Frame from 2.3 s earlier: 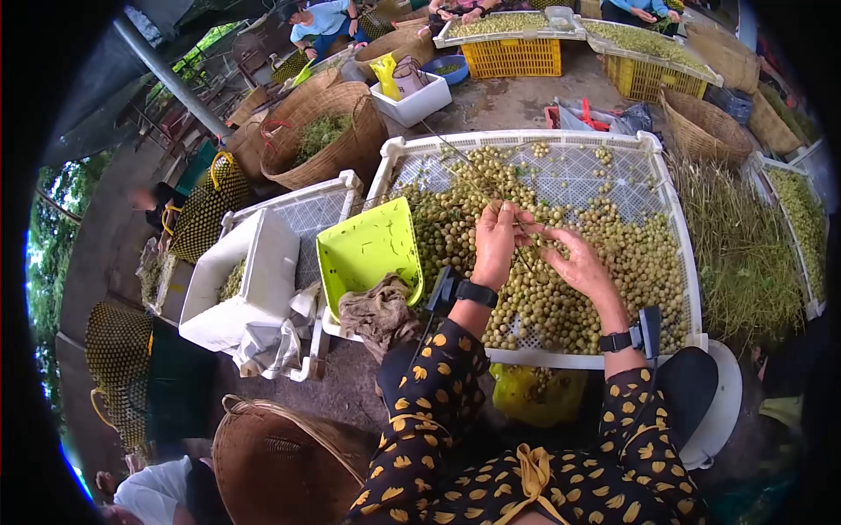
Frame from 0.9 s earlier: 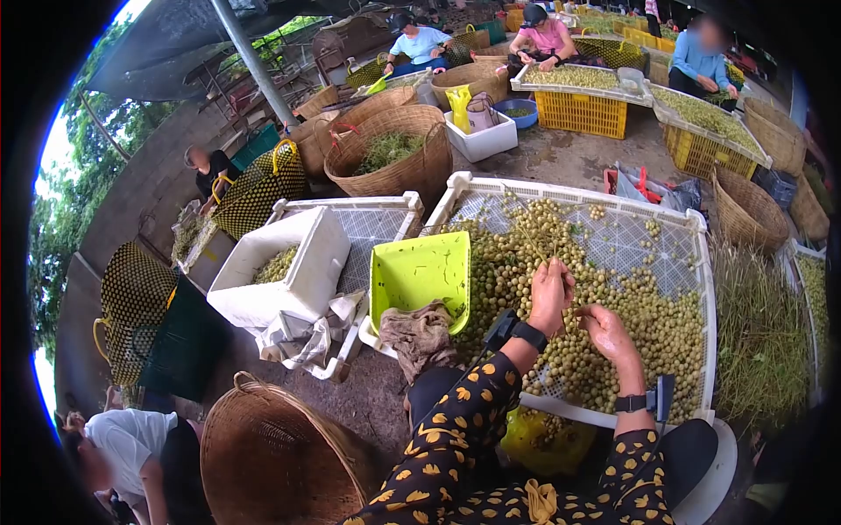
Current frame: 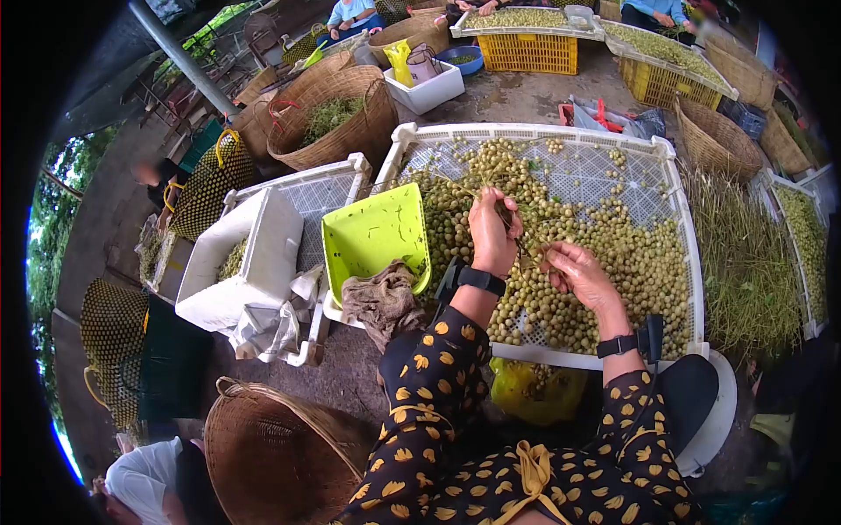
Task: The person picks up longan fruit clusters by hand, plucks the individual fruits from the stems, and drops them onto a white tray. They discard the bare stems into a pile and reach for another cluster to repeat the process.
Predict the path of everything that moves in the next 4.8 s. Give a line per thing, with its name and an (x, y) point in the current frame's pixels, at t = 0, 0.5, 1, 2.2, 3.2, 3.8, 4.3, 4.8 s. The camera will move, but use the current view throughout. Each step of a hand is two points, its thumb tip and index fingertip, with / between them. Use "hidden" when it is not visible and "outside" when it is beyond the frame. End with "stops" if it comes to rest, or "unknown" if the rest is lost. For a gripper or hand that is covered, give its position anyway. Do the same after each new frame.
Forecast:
longan stem bunch: (501, 210) (506, 210) (487, 205) (494, 214) (556, 205) (578, 208) (567, 216) (567, 217)
left hand: (488, 191)/(499, 196) (490, 192)/(504, 201) (467, 188)/(481, 195) (468, 189)/(483, 196) (577, 223)/(572, 230) (582, 236)/(580, 244) (579, 235)/(578, 237) (580, 234)/(575, 234)
right hand: (549, 253)/(542, 251) (571, 234)/(563, 235) (607, 226)/(599, 225) (560, 235)/(552, 242) (592, 237)/(595, 242) (591, 260)/(588, 263) (604, 244)/(598, 240) (596, 259)/(595, 250)

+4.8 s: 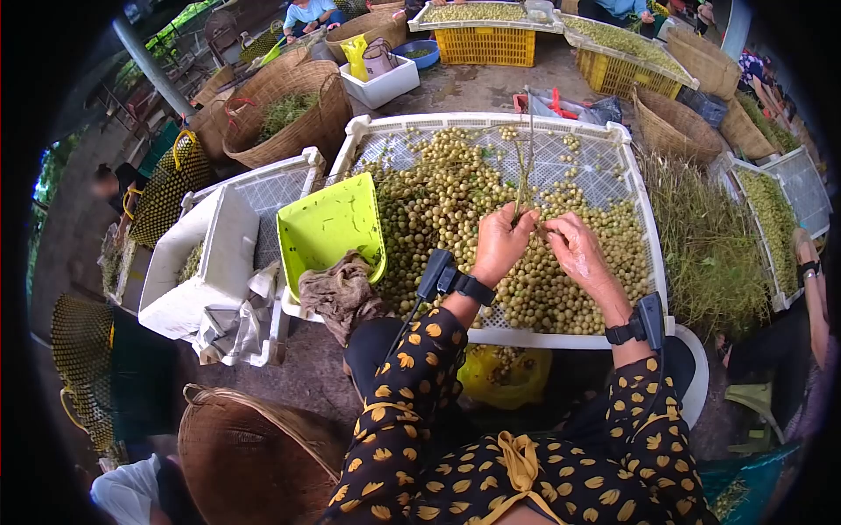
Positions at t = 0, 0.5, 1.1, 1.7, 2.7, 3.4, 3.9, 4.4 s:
longan stem bunch: (520, 197) (487, 182) (505, 191) (501, 192) (448, 183) (470, 189) (512, 201) (457, 148)
left hand: (534, 213)/(529, 214) (504, 192)/(505, 199) (522, 199)/(527, 211) (520, 198)/(522, 211) (469, 175)/(476, 187) (490, 187)/(495, 197) (532, 212)/(530, 223) (467, 165)/(460, 173)
right hand: (552, 237)/(551, 228) (569, 220)/(564, 232) (553, 222)/(547, 226) (551, 232)/(541, 228) (549, 222)/(540, 226) (547, 221)/(538, 226) (542, 215)/(536, 230) (598, 215)/(597, 223)

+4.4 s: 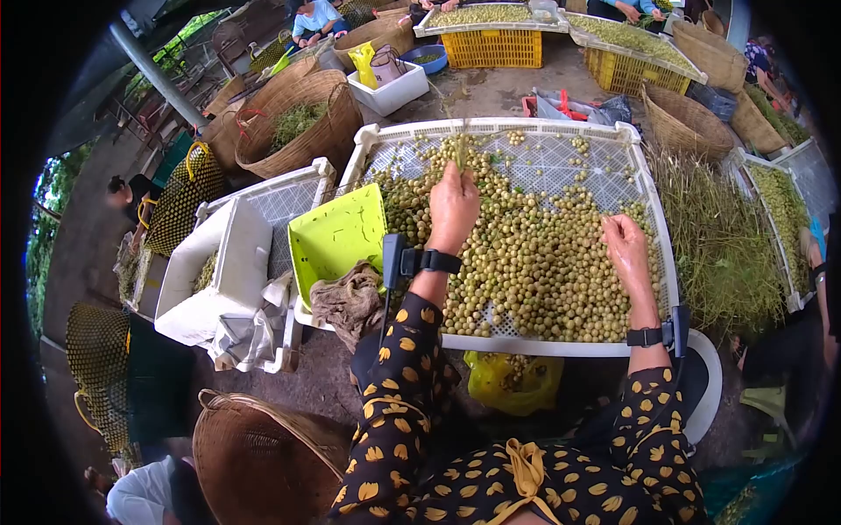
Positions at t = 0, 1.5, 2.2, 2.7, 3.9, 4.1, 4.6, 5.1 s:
longan stem bunch: (460, 157) (535, 212) (517, 210) (537, 222) (515, 204) (505, 203) (533, 209) (636, 222)
left hand: (470, 174)/(463, 183) (552, 226)/(555, 233) (536, 214)/(542, 226) (550, 232)/(545, 250) (530, 215)/(530, 235) (519, 209)/(518, 227) (537, 231)/(531, 241) (582, 239)/(572, 209)
right hand: (605, 220)/(605, 228) (562, 234)/(557, 235) (544, 244)/(542, 248) (563, 236)/(559, 240) (560, 234)/(551, 235) (553, 245)/(546, 244) (559, 234)/(559, 224) (652, 205)/(645, 216)

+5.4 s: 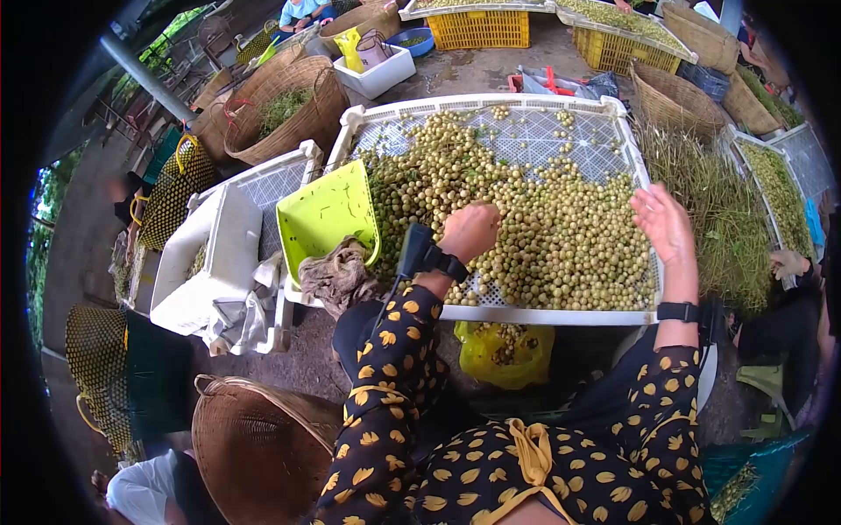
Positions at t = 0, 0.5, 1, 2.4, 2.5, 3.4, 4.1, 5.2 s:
left hand: (491, 221)/(491, 223) (490, 231)/(487, 233) (537, 218)/(536, 226) (537, 213)/(538, 221) (533, 214)/(534, 221) (550, 218)/(554, 221) (516, 208)/(517, 211) (546, 228)/(544, 232)
right hand: (659, 181)/(651, 185) (592, 208)/(588, 207) (545, 222)/(541, 214) (592, 197)/(593, 189) (604, 205)/(604, 195) (559, 220)/(560, 221) (560, 227)/(564, 225) (554, 232)/(554, 231)

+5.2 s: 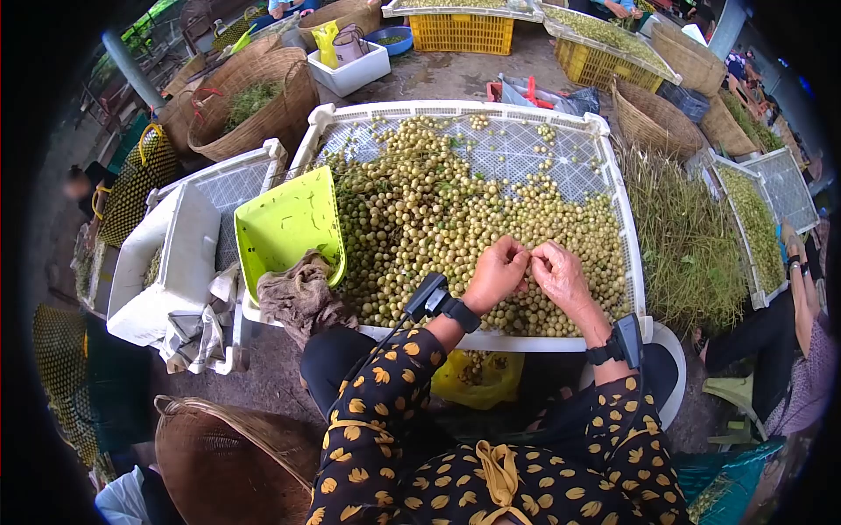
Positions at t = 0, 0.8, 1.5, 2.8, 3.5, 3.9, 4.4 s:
left hand: (528, 254)/(525, 258) (462, 234)/(465, 242) (480, 251)/(483, 257) (496, 249)/(497, 254) (519, 261)/(515, 265) (461, 227)/(463, 233) (450, 242)/(453, 250)
right hand: (536, 260)/(536, 258) (557, 234)/(557, 232) (547, 233)/(552, 238) (519, 262)/(522, 260) (521, 256)/(520, 260) (533, 235)/(527, 233) (501, 230)/(502, 228)

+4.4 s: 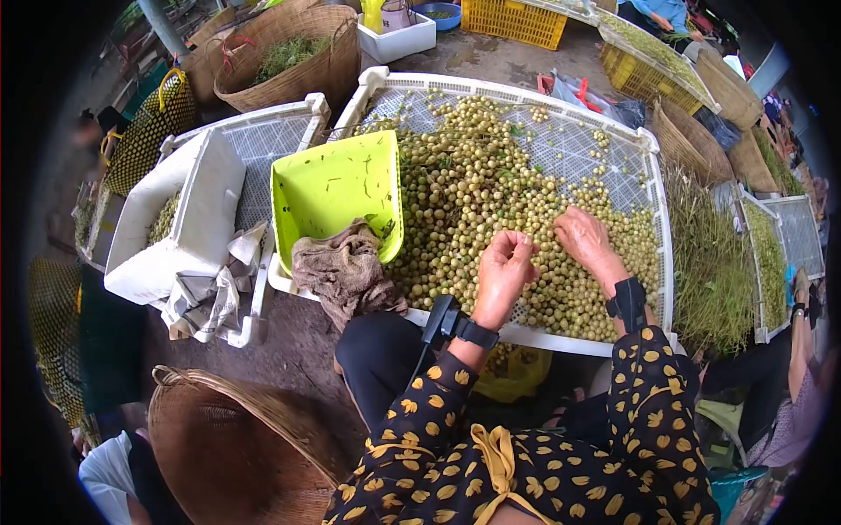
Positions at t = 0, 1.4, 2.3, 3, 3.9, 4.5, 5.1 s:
left hand: (528, 236)/(528, 244) (535, 243)/(537, 247) (561, 255)/(562, 260) (565, 254)/(564, 259) (562, 253)/(558, 253) (625, 278)/(625, 267) (506, 184)/(488, 170)
right hand: (562, 230)/(563, 227) (554, 221)/(552, 217) (587, 267)/(581, 263) (584, 267)/(586, 265) (588, 256)/(590, 252) (630, 256)/(621, 263) (718, 304)/(722, 286)

